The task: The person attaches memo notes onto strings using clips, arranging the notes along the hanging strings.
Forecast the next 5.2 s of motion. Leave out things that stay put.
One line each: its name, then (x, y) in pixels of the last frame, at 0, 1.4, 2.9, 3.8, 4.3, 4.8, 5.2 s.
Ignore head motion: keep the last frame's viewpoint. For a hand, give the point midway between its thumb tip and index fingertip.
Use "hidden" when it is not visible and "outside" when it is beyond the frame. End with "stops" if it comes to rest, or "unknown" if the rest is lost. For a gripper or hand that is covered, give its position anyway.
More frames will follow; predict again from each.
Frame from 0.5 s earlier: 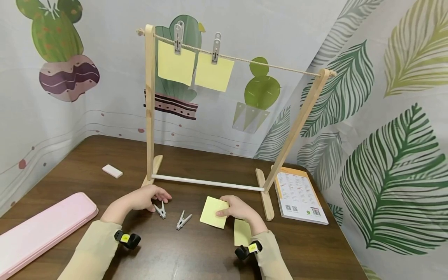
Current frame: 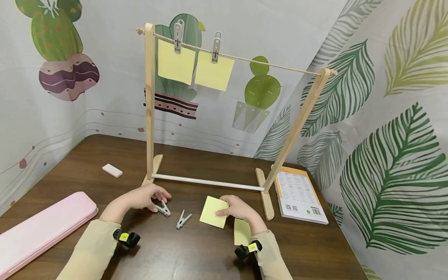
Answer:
grey clothespin: (164, 209) (172, 192) (172, 190) (183, 172) (193, 149) (207, 123) (222, 99)
yellow memo note: (214, 212) (214, 209) (216, 196) (219, 187) (227, 172) (238, 152) (245, 128)
left hand: (165, 205) (173, 185) (174, 184) (185, 166) (195, 143) (211, 118) (227, 94)
right hand: (217, 212) (217, 209) (220, 195) (223, 187) (233, 174) (244, 154) (251, 132)

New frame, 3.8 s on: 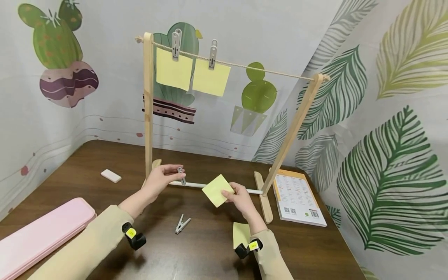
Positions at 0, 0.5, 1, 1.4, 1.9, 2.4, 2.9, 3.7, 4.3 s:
grey clothespin: (182, 177) (191, 153) (205, 127) (219, 104) (232, 75) (250, 56) (250, 60) (249, 67) (249, 66)
yellow memo note: (218, 191) (225, 175) (236, 156) (243, 132) (247, 109) (248, 94) (246, 91) stops
left hand: (184, 171) (193, 147) (208, 122) (224, 99) (238, 68) (259, 46) (262, 45) (262, 52) (259, 55)
right hand: (222, 190) (231, 178) (242, 157) (248, 135) (252, 113) (251, 97) (250, 94) (249, 91) (249, 90)

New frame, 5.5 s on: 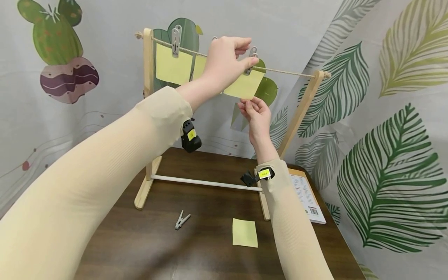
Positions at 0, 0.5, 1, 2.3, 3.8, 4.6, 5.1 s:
left hand: (256, 48) (248, 66) (220, 103) (188, 178) (187, 195) (182, 218) (187, 221)
right hand: (248, 98) (249, 110) (243, 138) (237, 191) (236, 227) (236, 215) (235, 214)

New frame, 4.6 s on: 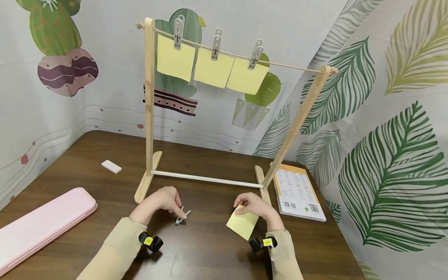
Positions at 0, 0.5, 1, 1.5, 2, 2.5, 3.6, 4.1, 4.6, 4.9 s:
grey clothespin: (183, 217) (184, 218) (185, 215) (189, 206) (190, 203) (190, 199) (193, 197) (194, 196) (195, 191) (197, 186)
yellow memo note: (242, 222) (242, 223) (239, 219) (236, 209) (235, 205) (234, 199) (234, 200) (235, 198) stops
left hand: (182, 214) (187, 217) (189, 215) (192, 207) (194, 203) (194, 198) (196, 194) (198, 192) (198, 187) (200, 183)
right hand: (236, 211) (236, 211) (236, 207) (238, 199) (239, 196) (240, 192) (237, 199) (239, 197) (239, 195) (240, 193)

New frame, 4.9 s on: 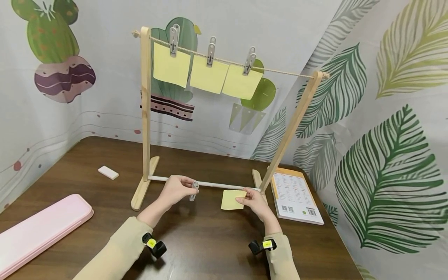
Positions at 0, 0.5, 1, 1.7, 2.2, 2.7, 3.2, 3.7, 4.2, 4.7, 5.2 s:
grey clothespin: (194, 191) (199, 181) (208, 164) (241, 125) (264, 98) (282, 72) (289, 63) (288, 67) stops
yellow memo note: (234, 200) (237, 195) (242, 187) (256, 157) (269, 123) (276, 100) (276, 94) stops
left hand: (197, 188) (203, 179) (214, 162) (247, 125) (272, 97) (291, 67) (301, 54) (299, 58) (301, 57) (298, 59) (296, 60)
right hand: (237, 197) (241, 194) (246, 185) (261, 155) (275, 119) (284, 96) (284, 90) stops

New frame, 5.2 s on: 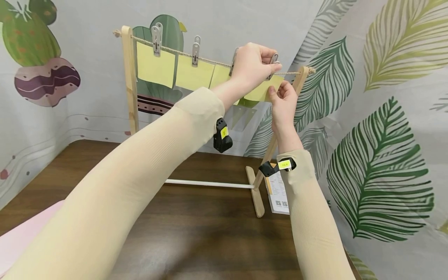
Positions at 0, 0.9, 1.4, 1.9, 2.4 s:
left hand: (282, 56) (279, 55) (277, 56) (273, 63) (257, 84)
right hand: (272, 83) (271, 85) (270, 88) (269, 93) (263, 103)

